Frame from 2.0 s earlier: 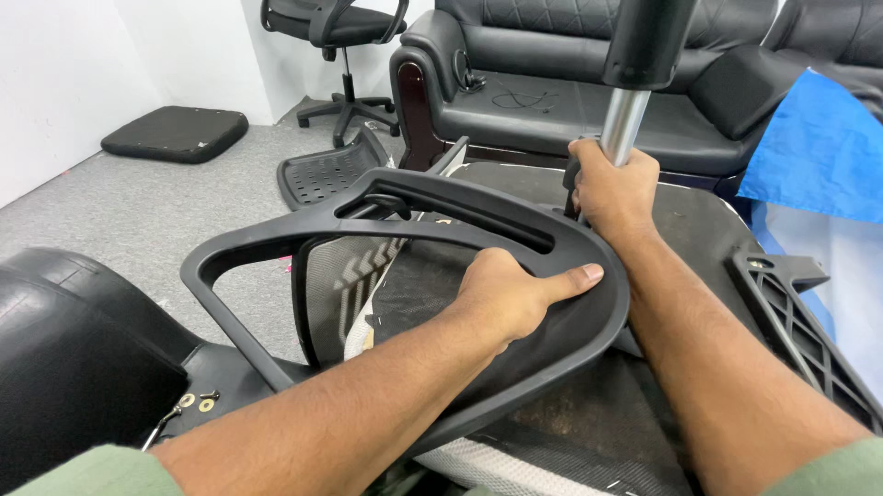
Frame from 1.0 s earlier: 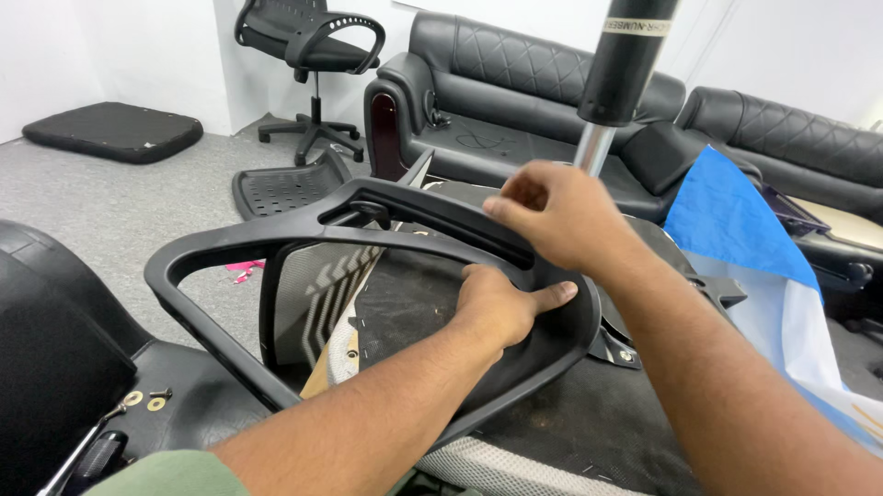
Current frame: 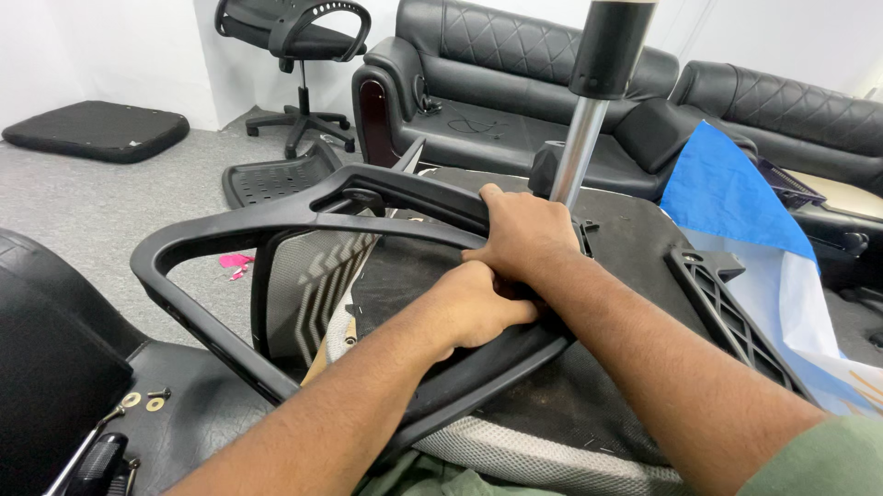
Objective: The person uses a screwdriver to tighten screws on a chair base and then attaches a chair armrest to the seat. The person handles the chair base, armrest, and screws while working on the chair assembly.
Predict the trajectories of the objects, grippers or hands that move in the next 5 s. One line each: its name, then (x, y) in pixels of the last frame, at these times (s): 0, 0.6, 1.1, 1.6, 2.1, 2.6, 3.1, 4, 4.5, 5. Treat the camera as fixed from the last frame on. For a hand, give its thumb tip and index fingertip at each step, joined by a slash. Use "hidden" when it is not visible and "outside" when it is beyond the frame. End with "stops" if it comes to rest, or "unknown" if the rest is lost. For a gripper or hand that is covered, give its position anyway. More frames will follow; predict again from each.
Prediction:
black plastic loop armrest with attached mesh backrest: (366, 248) (358, 230) (367, 249) (366, 250) (363, 249) (366, 245) (355, 241) (333, 208) (317, 204) (304, 207)
left hand: (535, 315)/(519, 302) (436, 244)/(421, 270) (312, 270)/(311, 274) (273, 330)/(187, 332) (244, 305)/(245, 322) (247, 312)/(243, 327) (239, 300)/(229, 315) (226, 266)/(212, 276) (218, 284)/(211, 296) (212, 307)/(199, 315)
right hand: (465, 263)/(496, 214) (464, 260)/(497, 215) (470, 262)/(498, 221) (470, 265)/(498, 223) (468, 263)/(499, 218) (468, 261)/(496, 211) (469, 258)/(498, 205) (471, 240)/(510, 186) (471, 234)/(510, 178) (463, 227)/(502, 168)

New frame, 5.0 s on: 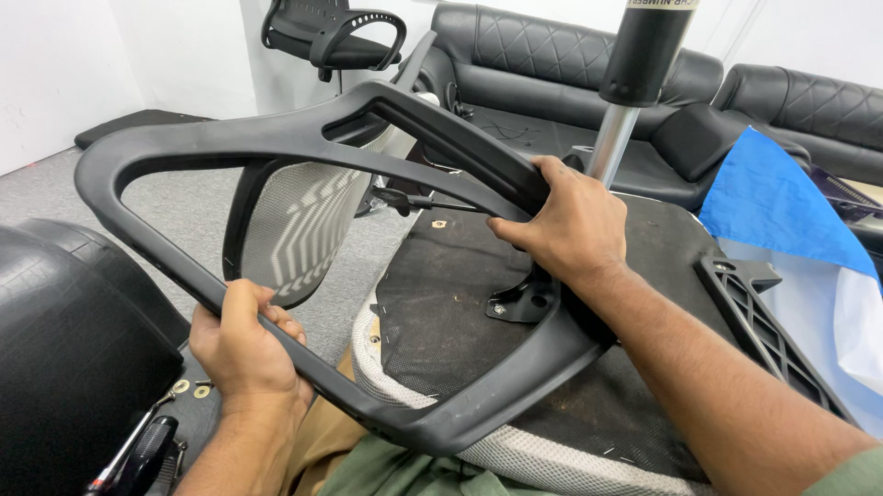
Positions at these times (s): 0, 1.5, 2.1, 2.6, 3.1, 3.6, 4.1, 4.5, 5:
black plastic loop armrest with attached mesh backrest: (345, 200) (362, 219) (384, 216) (389, 218) (394, 224) (391, 206) (395, 206) (397, 222) (394, 223)
left hand: (259, 288)/(248, 296) (262, 290)/(254, 306) (273, 265)/(270, 281) (277, 268)/(273, 280) (269, 269)/(263, 287) (253, 259)/(247, 283) (279, 271)/(290, 273) (293, 282)/(313, 298) (303, 286)/(312, 303)
right hand: (494, 224)/(535, 168) (486, 226)/(514, 167) (490, 232)/(523, 170) (491, 221)/(521, 175) (502, 197)/(504, 214) (491, 149)/(496, 166) (456, 149)/(458, 160) (436, 165)/(441, 175) (436, 156)/(446, 176)

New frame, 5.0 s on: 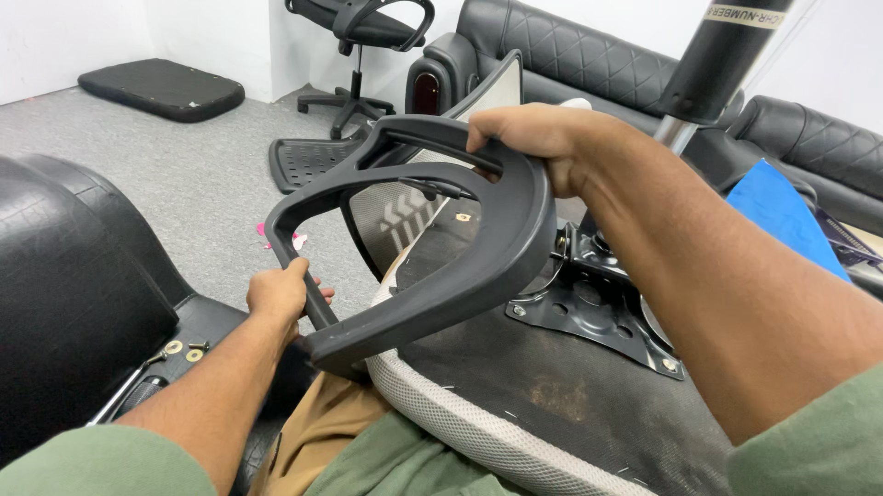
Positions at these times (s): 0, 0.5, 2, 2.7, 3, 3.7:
black plastic loop armrest with attached mesh backrest: (411, 209) (398, 205) (419, 201) (416, 209) (396, 210) (352, 223)
left hand: (304, 260)/(311, 279) (293, 260)/(301, 277) (448, 119)/(444, 157) (445, 126)/(441, 157) (440, 120)/(439, 147) (386, 89)/(397, 119)
right hand: (471, 147)/(477, 169) (493, 104)/(449, 152) (450, 112)/(412, 149) (454, 150)/(404, 177) (430, 137)/(402, 170) (351, 147)/(343, 170)

